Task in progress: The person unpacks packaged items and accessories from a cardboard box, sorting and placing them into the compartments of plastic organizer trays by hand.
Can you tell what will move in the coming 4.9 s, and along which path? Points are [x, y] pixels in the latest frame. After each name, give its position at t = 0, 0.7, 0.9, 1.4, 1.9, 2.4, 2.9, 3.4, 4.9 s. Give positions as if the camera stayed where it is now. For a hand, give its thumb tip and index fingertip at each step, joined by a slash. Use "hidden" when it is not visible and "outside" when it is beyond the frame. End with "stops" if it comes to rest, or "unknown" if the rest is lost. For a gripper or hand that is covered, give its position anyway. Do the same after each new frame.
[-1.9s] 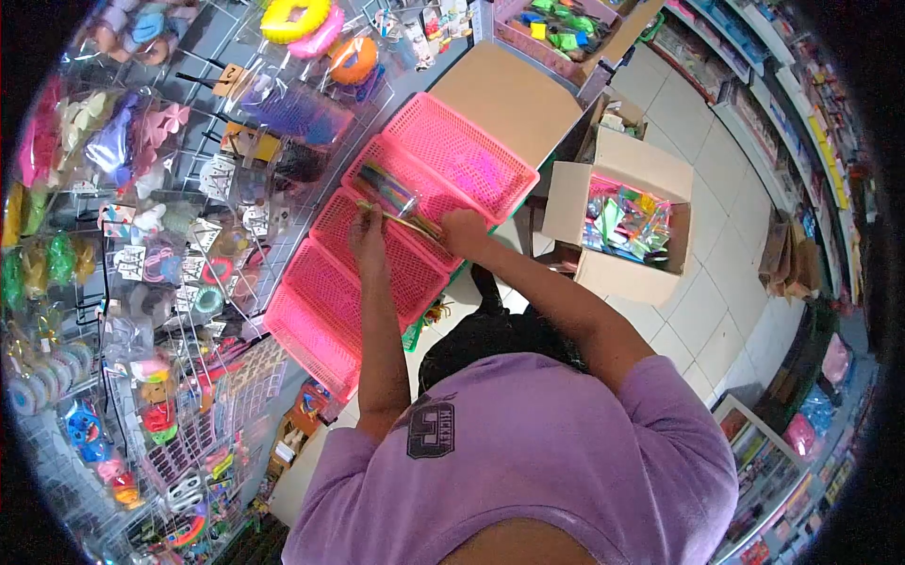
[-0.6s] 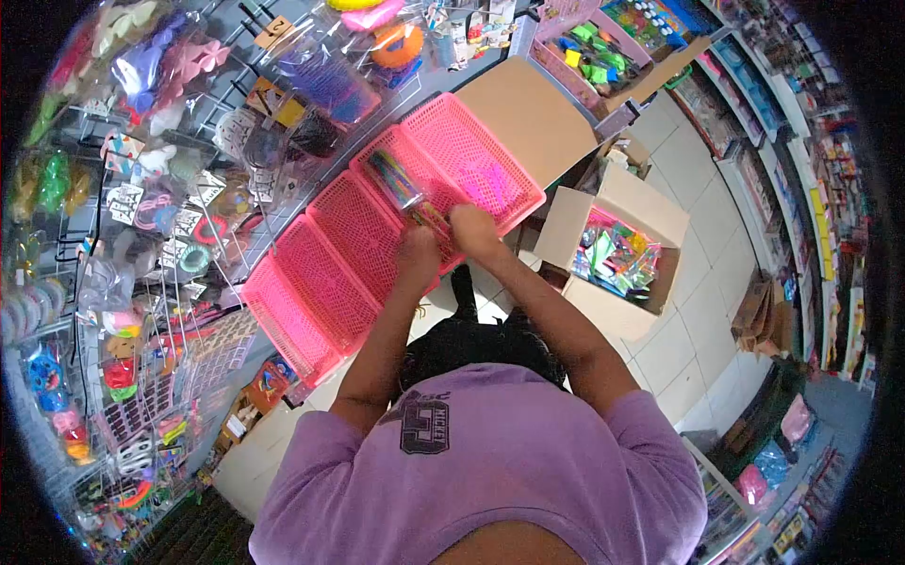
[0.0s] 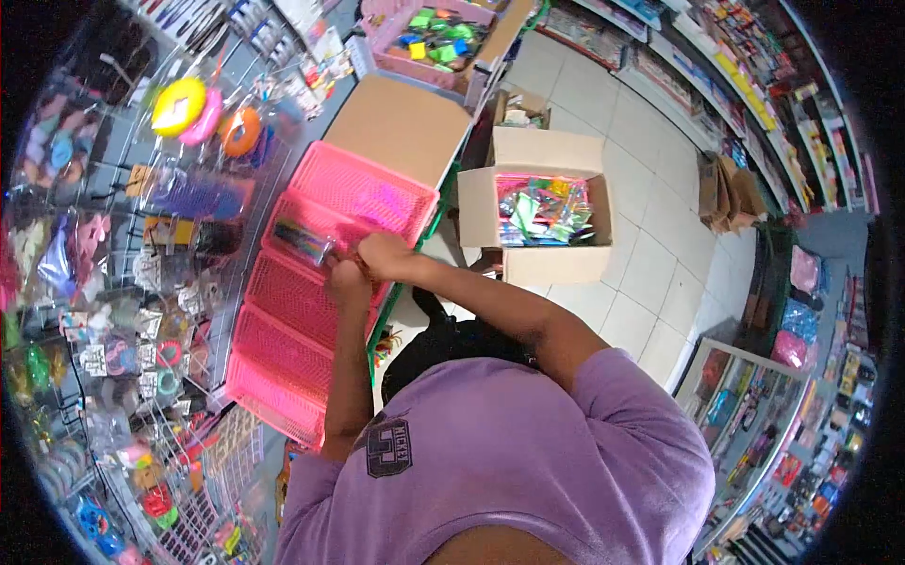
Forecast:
bunch of green-tipped sticks: hidden hidden hidden hidden [515, 209] [515, 203] [508, 207] [505, 203] [316, 287]
left hand: [366, 267]/[353, 256] [525, 221]/[522, 217] [532, 224]/[526, 215] [526, 223]/[515, 215] [528, 206]/[521, 210] [522, 204]/[517, 206] [513, 211]/[505, 205] [511, 205]/[505, 202] [306, 280]/[318, 277]
right hand: [369, 264]/[371, 257] [541, 199]/[537, 197] [537, 210]/[534, 206] [530, 218]/[527, 210] [536, 217]/[535, 224] [550, 198]/[551, 187] [544, 205]/[546, 191] [574, 196]/[575, 192] [340, 264]/[343, 252]

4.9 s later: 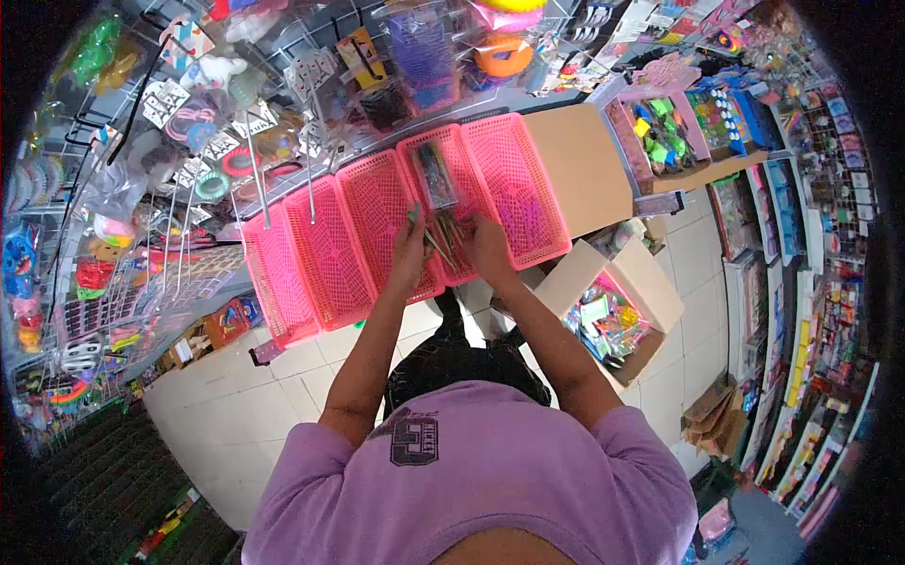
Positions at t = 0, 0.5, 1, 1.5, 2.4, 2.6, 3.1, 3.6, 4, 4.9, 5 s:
bunch of green-tipped sticks: [423, 230] [423, 232] [425, 234] [430, 231] [436, 227] [430, 228] [448, 227] [439, 230] [444, 239] [478, 241] [479, 241]
left hand: [420, 217]/[431, 224] [437, 225]/[434, 233] [439, 227]/[434, 234] [441, 227]/[439, 234] [437, 223]/[445, 220] [433, 227]/[439, 227] [456, 222]/[459, 218] [451, 229]/[454, 218] [453, 238]/[453, 225] [467, 222]/[471, 223] [465, 218]/[472, 217]
right hand: [458, 232]/[467, 223] [452, 236]/[461, 230] [458, 229]/[465, 225] [457, 228]/[460, 216] [468, 236]/[470, 233] [467, 238]/[469, 233] [462, 234]/[467, 221] [487, 241]/[491, 238] [463, 243]/[472, 239] [490, 246]/[485, 229] [491, 237]/[486, 224]

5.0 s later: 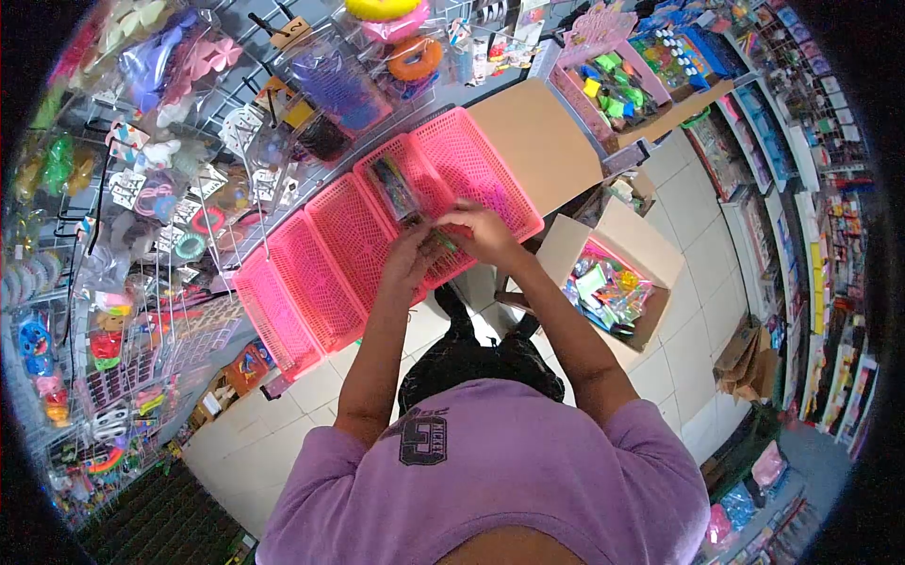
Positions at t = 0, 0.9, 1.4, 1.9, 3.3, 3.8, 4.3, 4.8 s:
bunch of green-tipped sticks: [441, 240] [423, 233] hidden hidden hidden hidden hidden hidden
left hand: [425, 222]/[432, 219] [454, 272]/[450, 258] [517, 266]/[517, 255] [601, 301]/[604, 289] [599, 297]/[594, 290] [608, 300]/[597, 295] [607, 281]/[606, 288] [597, 284]/[598, 290]
right hand: [449, 234]/[441, 222] [437, 237]/[441, 234] [510, 257]/[509, 236] [619, 302]/[618, 293] [619, 287]/[621, 289] [621, 301]/[625, 289] [636, 302]/[637, 295] [612, 297]/[614, 295]

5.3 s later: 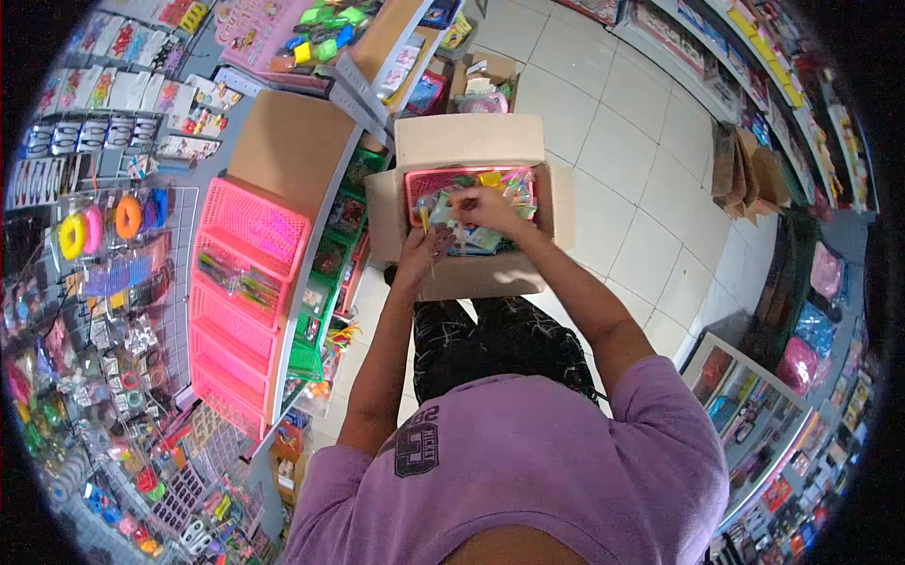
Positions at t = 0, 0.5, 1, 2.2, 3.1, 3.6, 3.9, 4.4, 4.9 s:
yellow-handled thin stick: [426, 226] [396, 235] [398, 238] [399, 237] [403, 225] [397, 233] [393, 234] [396, 229] [386, 238]
orange-handled thin stick: [458, 206] [400, 234] [402, 237] [404, 237] [407, 224] [402, 232] [397, 234] [401, 228] [391, 237]
left hand: [431, 227]/[444, 229] [406, 235]/[414, 242] [406, 238]/[412, 249] [409, 238]/[415, 247] [412, 223]/[419, 235] [407, 234]/[414, 243] [403, 235]/[408, 245] [406, 229]/[413, 239] [397, 238]/[404, 246]
right hand: [451, 218]/[453, 211] [495, 215]/[493, 210] [469, 220]/[472, 215] [475, 201]/[479, 196] [508, 188]/[508, 182] [509, 187]/[512, 184] [523, 190]/[527, 183] [466, 199]/[473, 199] [468, 193]/[479, 200]

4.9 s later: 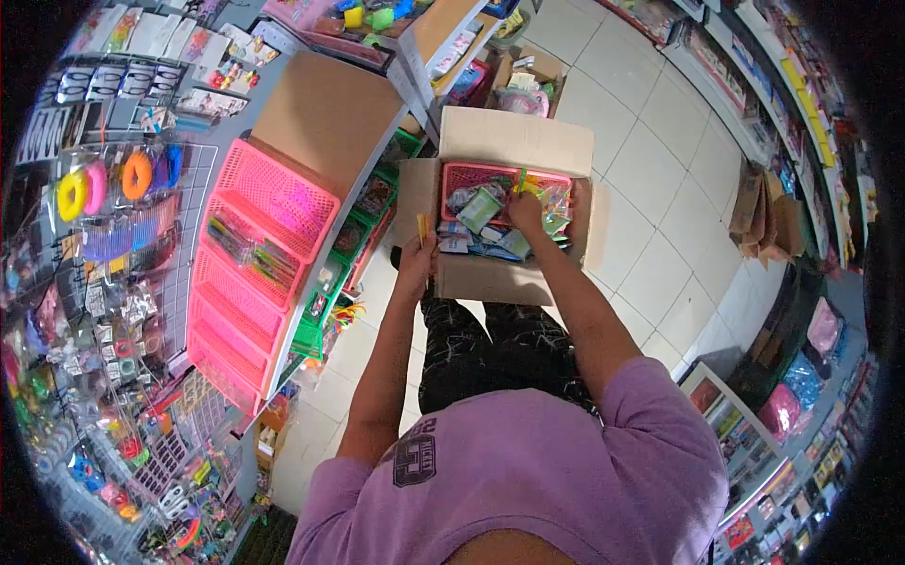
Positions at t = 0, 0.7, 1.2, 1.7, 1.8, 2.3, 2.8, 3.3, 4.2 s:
yellow-handled thin stick: [420, 232] [293, 255] [248, 294] [257, 279] [255, 274] [258, 259] hidden hidden hidden
orange-handled thin stick: [426, 232] [296, 252] [250, 291] [260, 277] [258, 272] [260, 256] hidden hidden hidden
green-handled thin stick: [519, 188] [313, 221] [260, 267] [249, 264] [249, 264] hidden hidden hidden hidden
left hand: [432, 234]/[438, 243] [296, 256]/[310, 250] [255, 291]/[259, 280] [257, 274]/[263, 266] [256, 270]/[263, 262] [263, 267]/[271, 259] [286, 246]/[269, 229] [471, 225]/[473, 210] [472, 228]/[474, 217]
right hand: [506, 195]/[515, 204] [310, 228]/[316, 218] [261, 272]/[264, 261] [254, 289]/[254, 275] [257, 287]/[255, 273] [260, 275]/[260, 262] [387, 210]/[384, 198] [518, 199]/[522, 200] [512, 193]/[526, 192]

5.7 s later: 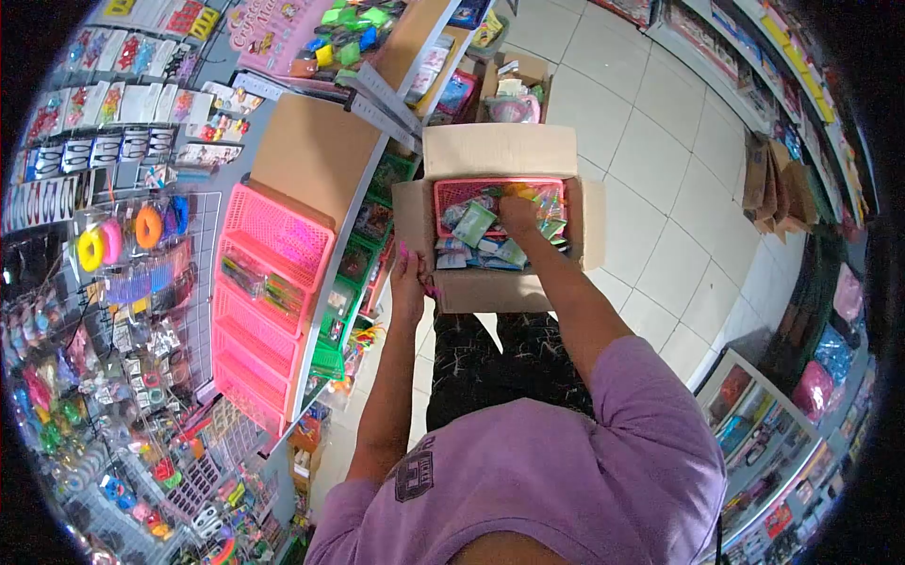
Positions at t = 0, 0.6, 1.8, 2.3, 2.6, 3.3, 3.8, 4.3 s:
yellow plastic item: [520, 192] [520, 192] [520, 192] [520, 192] [520, 192] hidden hidden [544, 199]
pink thin stick: [416, 268] [413, 270] [277, 257] [273, 255] hidden hidden hidden hidden
pink thin stick: hidden [490, 202] [278, 246] [271, 250] hidden hidden hidden hidden
left hand: [411, 252]/[422, 255] [406, 249]/[424, 248] [280, 258]/[290, 249] [309, 239]/[307, 220] [430, 219]/[430, 205] [495, 198]/[493, 185] [494, 194]/[495, 180] [503, 193]/[501, 188]
right hand: [504, 210]/[510, 210] [514, 212]/[520, 207] [295, 256]/[294, 246] [340, 226]/[339, 215] [515, 211]/[517, 199] [527, 197]/[524, 182] [524, 196]/[522, 182] [556, 201]/[556, 190]

